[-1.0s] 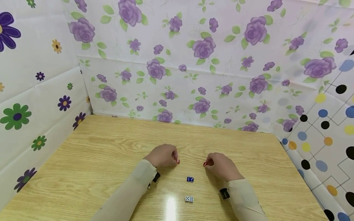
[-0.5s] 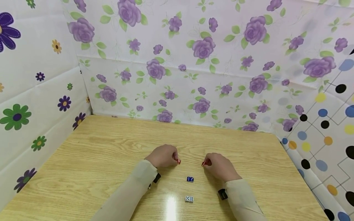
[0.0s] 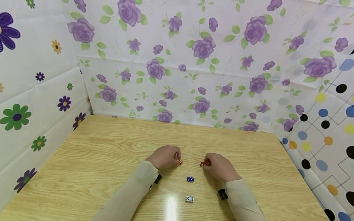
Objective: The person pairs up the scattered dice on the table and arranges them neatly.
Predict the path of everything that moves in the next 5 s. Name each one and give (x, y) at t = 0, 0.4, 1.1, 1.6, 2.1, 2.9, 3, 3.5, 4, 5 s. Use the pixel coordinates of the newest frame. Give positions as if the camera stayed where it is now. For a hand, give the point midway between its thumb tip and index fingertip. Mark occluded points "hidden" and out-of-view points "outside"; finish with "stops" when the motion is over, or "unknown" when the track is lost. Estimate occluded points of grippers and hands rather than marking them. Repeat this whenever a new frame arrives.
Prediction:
red die: (181, 162) (182, 163) (184, 164) (185, 164) (187, 162) (188, 163) (188, 163) (188, 162) (187, 161) (191, 161)
red die: (202, 165) (201, 165) (199, 165) (198, 165) (196, 163) stops
left hand: (177, 160) (178, 162) (180, 163) (181, 163) (183, 162) (184, 161) (184, 162) (184, 162) (184, 161) (188, 160)
right hand: (201, 164) (200, 165) (198, 166) (196, 165) (195, 164) stops

